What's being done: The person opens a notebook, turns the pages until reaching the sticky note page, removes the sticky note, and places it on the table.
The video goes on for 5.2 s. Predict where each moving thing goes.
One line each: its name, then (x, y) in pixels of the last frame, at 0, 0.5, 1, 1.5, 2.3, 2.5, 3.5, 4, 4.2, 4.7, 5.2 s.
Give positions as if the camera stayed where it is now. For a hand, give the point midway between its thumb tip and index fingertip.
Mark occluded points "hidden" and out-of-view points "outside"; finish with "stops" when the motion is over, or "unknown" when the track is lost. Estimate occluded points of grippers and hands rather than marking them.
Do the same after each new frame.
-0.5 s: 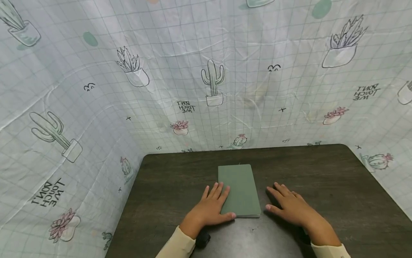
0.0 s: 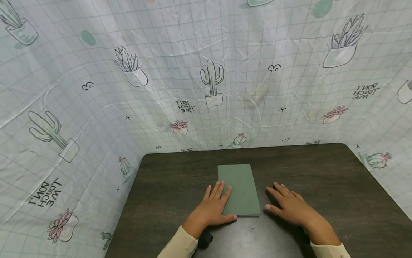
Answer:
green notebook: (238, 190) (238, 189) (238, 188) (238, 187) (238, 186) (237, 186) (234, 190) (226, 189) stops

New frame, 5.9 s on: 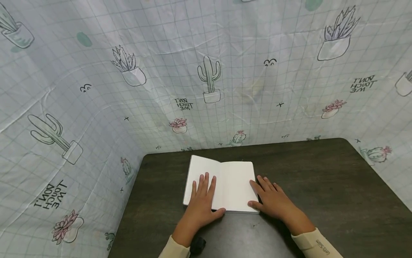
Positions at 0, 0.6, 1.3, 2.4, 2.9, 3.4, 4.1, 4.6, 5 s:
left hand: (223, 193) (234, 196) (233, 199) unknown

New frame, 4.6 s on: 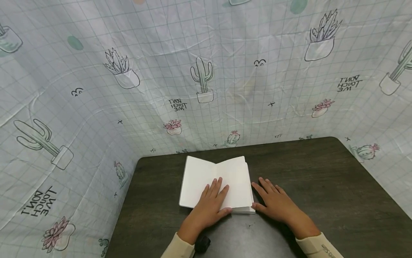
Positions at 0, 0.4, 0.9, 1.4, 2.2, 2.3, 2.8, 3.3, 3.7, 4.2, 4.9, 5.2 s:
left hand: (233, 198) (230, 196) (226, 194) (222, 193) (214, 192) (212, 192) (200, 189) (193, 191) (196, 194) (205, 190) (221, 193) (221, 195)

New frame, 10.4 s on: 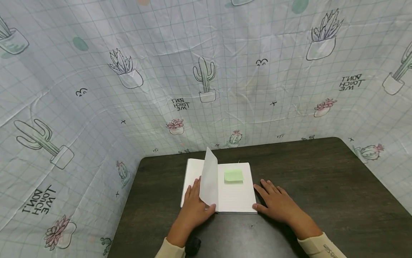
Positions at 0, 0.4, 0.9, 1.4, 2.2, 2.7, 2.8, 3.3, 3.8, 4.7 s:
left hand: (211, 191) (205, 188) (200, 186) (199, 190) (213, 188) (223, 193) stops

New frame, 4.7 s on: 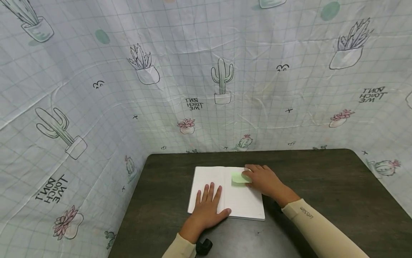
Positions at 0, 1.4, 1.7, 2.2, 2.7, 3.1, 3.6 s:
light green sticky note: (241, 178) (259, 166) (274, 170) (277, 178) (275, 183) (277, 186) (274, 188)
right hand: (248, 180) (270, 169) (284, 172) (288, 181) (287, 186) (282, 190) (274, 192)

